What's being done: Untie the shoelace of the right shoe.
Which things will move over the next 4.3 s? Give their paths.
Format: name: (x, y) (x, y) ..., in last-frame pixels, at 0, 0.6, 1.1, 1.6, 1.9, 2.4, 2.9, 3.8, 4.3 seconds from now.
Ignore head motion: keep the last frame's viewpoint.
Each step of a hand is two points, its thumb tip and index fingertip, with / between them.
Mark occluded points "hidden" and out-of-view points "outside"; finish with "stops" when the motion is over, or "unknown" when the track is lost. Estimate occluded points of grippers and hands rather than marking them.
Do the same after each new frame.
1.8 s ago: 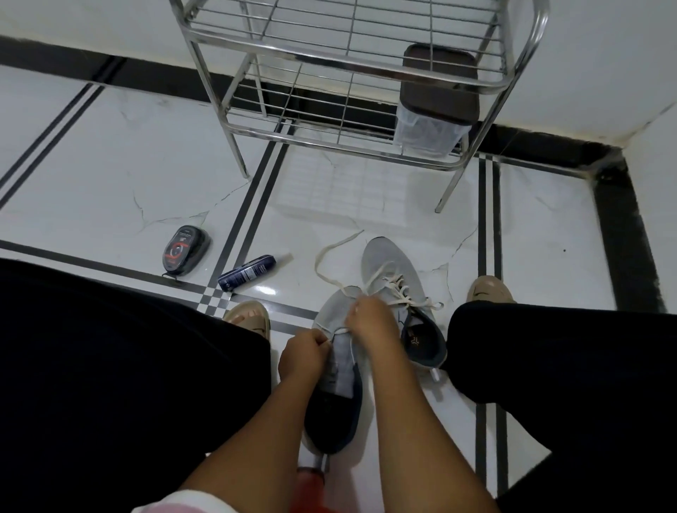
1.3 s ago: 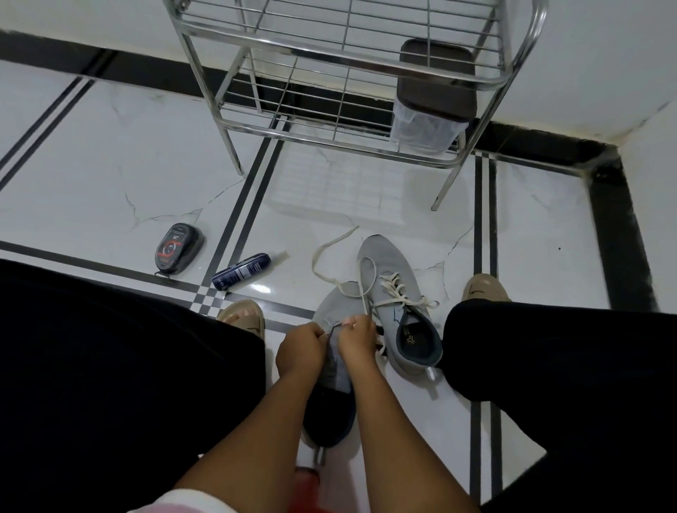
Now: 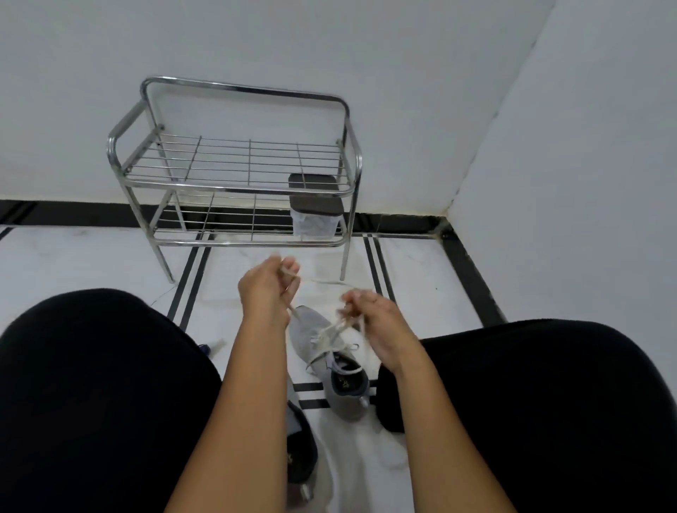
grey sneaker: (333, 360) (329, 356) (328, 365) (321, 391) (325, 394) (327, 402) stops
cream shoelace: (341, 312) (450, 298) (425, 330) stops
cream shoelace: (324, 349) (324, 349) (324, 349) (313, 367) (318, 372) (335, 365) (331, 374) (327, 376) (324, 377)
left hand: (281, 257)/(286, 257) (336, 365)/(344, 365) (355, 391)/(347, 393) (337, 402)/(330, 403) (322, 406)/(312, 408) (320, 406)/(315, 410) (324, 386)/(328, 390) (307, 376)/(301, 378) (297, 395)/(288, 384)
right hand: (352, 293)/(341, 299) (430, 272)/(425, 265) (379, 331)/(378, 323) (318, 374)/(318, 371) (326, 379)/(322, 373) (362, 277)/(362, 272) (335, 388)/(332, 389) (340, 391)/(342, 394) (354, 399)/(352, 401)

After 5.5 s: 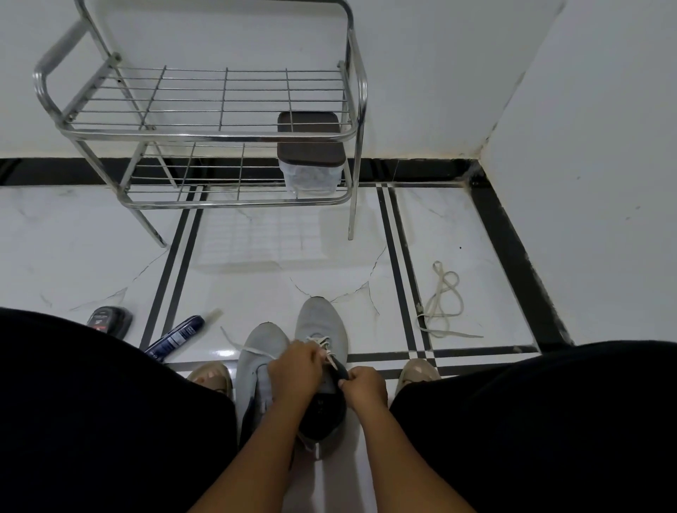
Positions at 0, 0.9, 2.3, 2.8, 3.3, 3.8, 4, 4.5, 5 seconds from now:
cream shoelace: (323, 350) (309, 351) (317, 358) (332, 356) (321, 361) (314, 356) (325, 355) (318, 361) (305, 353)
left hand: (315, 344)/(319, 354) (299, 372)/(301, 378) (297, 382)/(302, 389) (330, 363)/(329, 357) (306, 346)/(307, 367) (257, 337)/(257, 337) (327, 355)/(323, 353) (270, 343)/(272, 345) (306, 369)/(306, 378)
right hand: (342, 382)/(343, 391) (314, 368)/(309, 361) (314, 383)/(320, 379) (342, 373)/(347, 372) (343, 387)/(343, 385) (343, 384)/(344, 381) (344, 385)/(344, 382) (344, 385)/(348, 383) (324, 361)/(326, 357)

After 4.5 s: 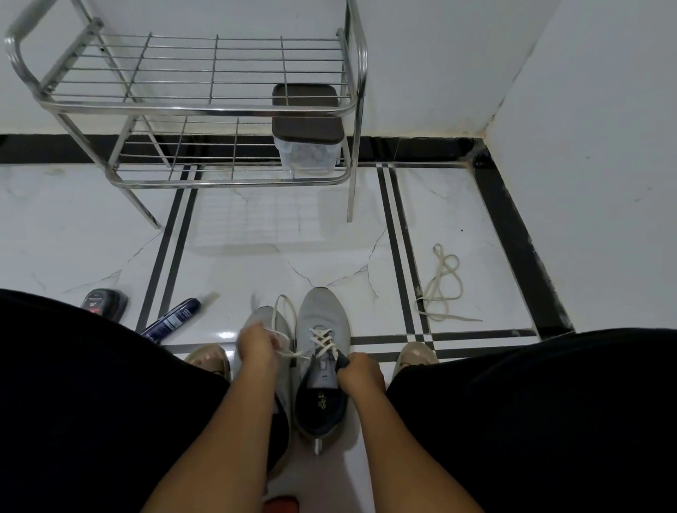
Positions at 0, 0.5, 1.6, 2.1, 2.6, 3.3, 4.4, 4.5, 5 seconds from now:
cream shoelace: (315, 344) (302, 337) (317, 351) (321, 348) (325, 346) (318, 342) (319, 349) (314, 345) (298, 337)
left hand: (266, 326)/(269, 328) (303, 352)/(303, 361) (298, 357)/(296, 361) (308, 351)/(295, 356) (321, 360)/(319, 351) (288, 324)/(297, 326) (318, 350)/(317, 357) (297, 337)/(300, 350) (305, 355)/(298, 362)
right hand: (342, 368)/(345, 366) (321, 344)/(324, 340) (330, 321)/(332, 335) (364, 304)/(375, 306) (330, 379)/(338, 373) (335, 367)/(338, 367) (333, 370)/(339, 369) (337, 369)/(340, 369) (326, 349)/(314, 346)

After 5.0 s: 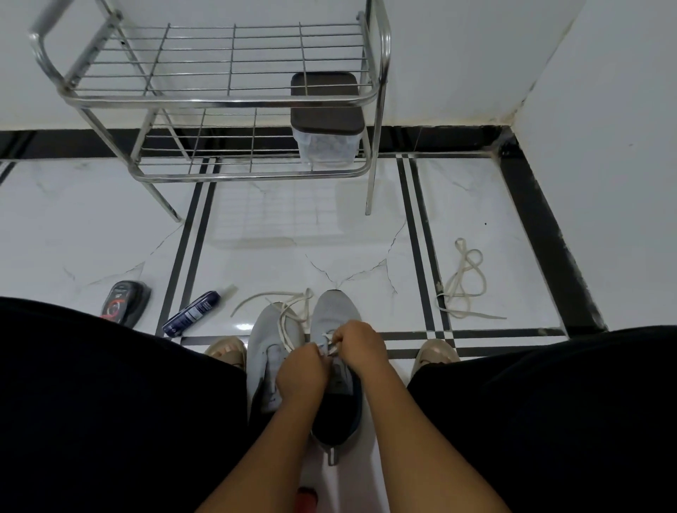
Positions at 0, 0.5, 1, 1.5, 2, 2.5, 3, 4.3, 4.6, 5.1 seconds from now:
cream shoelace: (317, 332) (335, 344) (342, 342) (339, 349) (333, 350) (358, 339) (340, 346) (331, 344) (335, 342) (313, 322)
left hand: (324, 351)/(317, 357) (308, 357)/(308, 363) (318, 356)/(316, 362) (320, 359)/(320, 369) (317, 361)/(317, 371) (342, 349)/(344, 344) (319, 333)/(320, 348) (328, 315)/(319, 320) (331, 338)/(332, 349) (338, 349)/(319, 356)
right hand: (345, 345)/(333, 342) (369, 307)/(359, 328) (383, 309)/(379, 303) (355, 337)/(351, 343) (343, 351)/(346, 356) (379, 341)/(387, 334) (351, 362)/(364, 369) (355, 368)/(358, 364) (354, 370)/(356, 365) (355, 340)/(346, 336)

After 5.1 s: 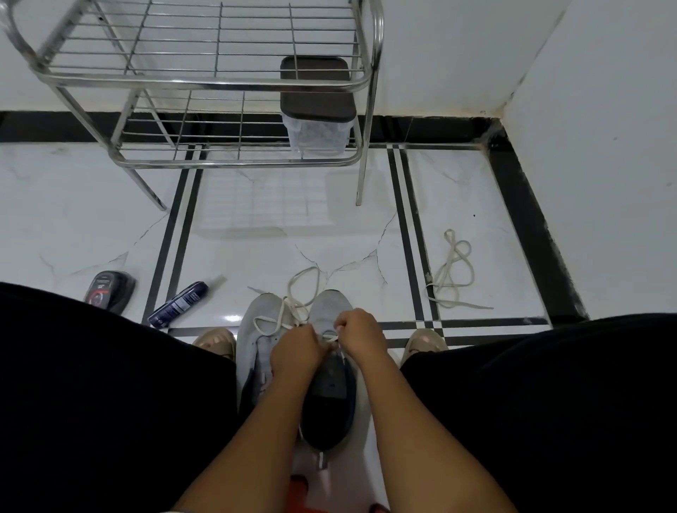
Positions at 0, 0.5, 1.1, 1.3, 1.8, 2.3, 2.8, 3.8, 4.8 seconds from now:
cream shoelace: (303, 313) (311, 335) (317, 336) (290, 326) (306, 335) (346, 335) (325, 327) (324, 329) (297, 318)
left hand: (328, 339)/(309, 347) (296, 348)/(296, 359) (298, 348)/(301, 358) (299, 348)/(301, 359) (298, 351)/(301, 360) (325, 336)/(327, 330) (312, 325)/(313, 327) (314, 322)/(317, 329) (269, 308)/(274, 305)
right hand: (345, 330)/(336, 326) (359, 307)/(358, 327) (396, 288)/(390, 287) (326, 343)/(329, 344) (343, 306)/(344, 315) (361, 338)/(364, 336) (343, 359)/(354, 357) (347, 367)/(349, 362) (351, 367)/(353, 361)

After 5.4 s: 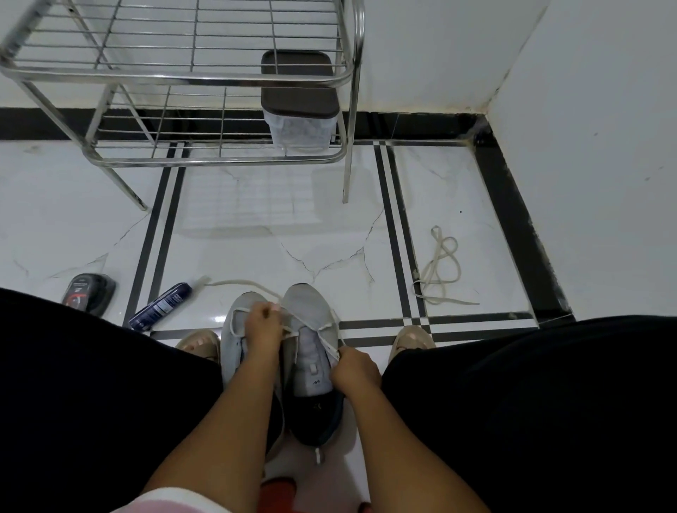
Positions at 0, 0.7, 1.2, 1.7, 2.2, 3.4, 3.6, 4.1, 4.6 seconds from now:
cream shoelace: (280, 315) (276, 315) (267, 312) (270, 317) (279, 305) (271, 310) (272, 312) (323, 291) (333, 308)
left hand: (272, 307)/(280, 307) (260, 297)/(274, 304) (309, 326)/(306, 330) (300, 343)/(303, 342) (310, 333)/(298, 342) (289, 350)/(292, 361) stops
right hand: (335, 361)/(335, 356) (338, 364)/(341, 361) (336, 365)/(339, 362) (340, 370)/(346, 367) (331, 332)/(318, 331) (307, 338)/(302, 342) (305, 337)/(314, 347) (343, 277)/(339, 285) (358, 300)/(352, 298)

